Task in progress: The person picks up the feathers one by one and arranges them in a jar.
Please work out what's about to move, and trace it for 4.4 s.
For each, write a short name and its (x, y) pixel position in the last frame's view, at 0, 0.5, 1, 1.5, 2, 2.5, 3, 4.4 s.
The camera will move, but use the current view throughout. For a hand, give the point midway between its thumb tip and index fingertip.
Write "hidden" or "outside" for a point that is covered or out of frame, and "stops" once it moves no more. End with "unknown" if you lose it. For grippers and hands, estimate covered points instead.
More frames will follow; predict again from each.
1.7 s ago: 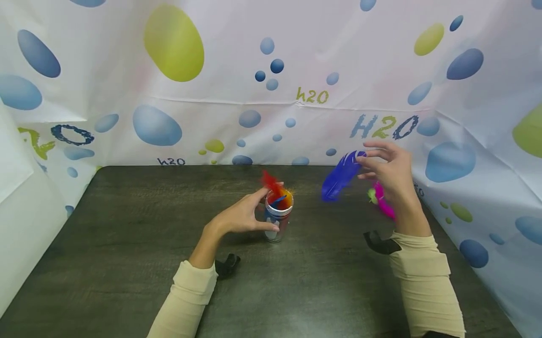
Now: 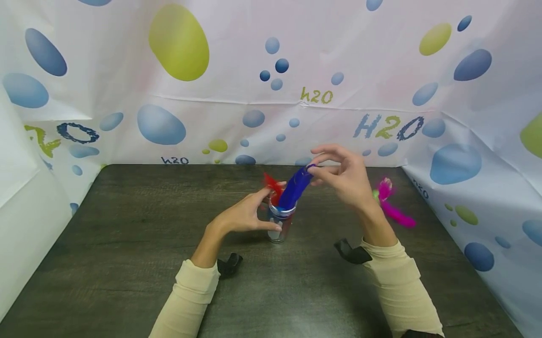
dark blue feather: (295, 187) (291, 192) (287, 198) (283, 203) stops
right hand: (312, 161) (300, 166) (290, 178) (284, 184) (291, 179) (321, 177) (349, 185) (380, 204)

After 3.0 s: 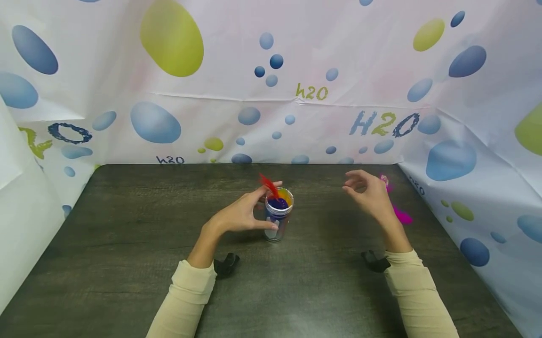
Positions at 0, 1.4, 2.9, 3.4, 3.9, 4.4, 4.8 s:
long magenta feather: (401, 216) hidden hidden (390, 206) (373, 193) (356, 181) (338, 192)
right hand: (346, 182) (377, 201) (373, 202) (379, 188) (373, 174) (359, 159) (341, 156)

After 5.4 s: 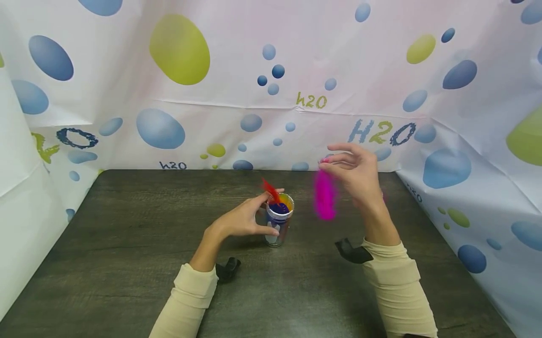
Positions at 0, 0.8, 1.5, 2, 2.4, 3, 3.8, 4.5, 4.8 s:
long magenta feather: (324, 193) (290, 186) (279, 193) (286, 187) (287, 175) (289, 186) (284, 188) (287, 186) (287, 190)
right hand: (324, 157) (296, 151) (282, 165) (285, 157) (284, 149) (288, 162) (290, 171) (282, 179) (283, 186)

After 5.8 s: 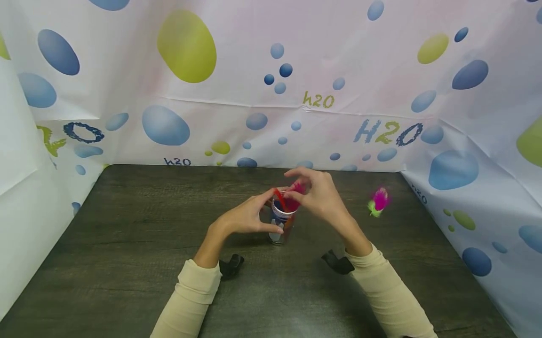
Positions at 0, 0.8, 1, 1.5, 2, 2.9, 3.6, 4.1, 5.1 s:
short fluffy magenta feather: (381, 199) (381, 199) (381, 199) (381, 199) (381, 199) (380, 195) (382, 197) (384, 185) (356, 179)
right hand: (284, 186) (311, 173) (326, 172) (367, 177) (382, 185) (382, 194) (388, 192) (387, 179) (355, 166)

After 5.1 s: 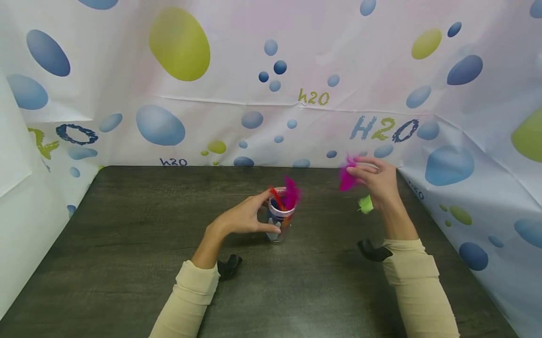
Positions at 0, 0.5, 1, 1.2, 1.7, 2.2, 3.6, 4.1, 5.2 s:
short fluffy magenta feather: (348, 176) (324, 176) (297, 184) (292, 187) (284, 193) (285, 198) (288, 199) stops
right hand: (351, 163) (328, 160) (302, 170) (295, 174) (288, 183) (287, 187) (293, 185) (317, 177) (369, 188)

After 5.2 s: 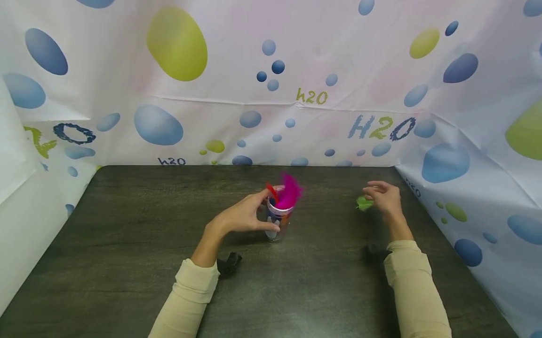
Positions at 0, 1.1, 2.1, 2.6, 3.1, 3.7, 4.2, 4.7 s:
lime green feather: (365, 202) (365, 200) (359, 201) (358, 199) (358, 189) (342, 183) (324, 175) (292, 171)
right hand: (366, 186) (377, 190) (375, 185) (371, 177) (368, 159) (349, 146) (333, 137) (302, 141)

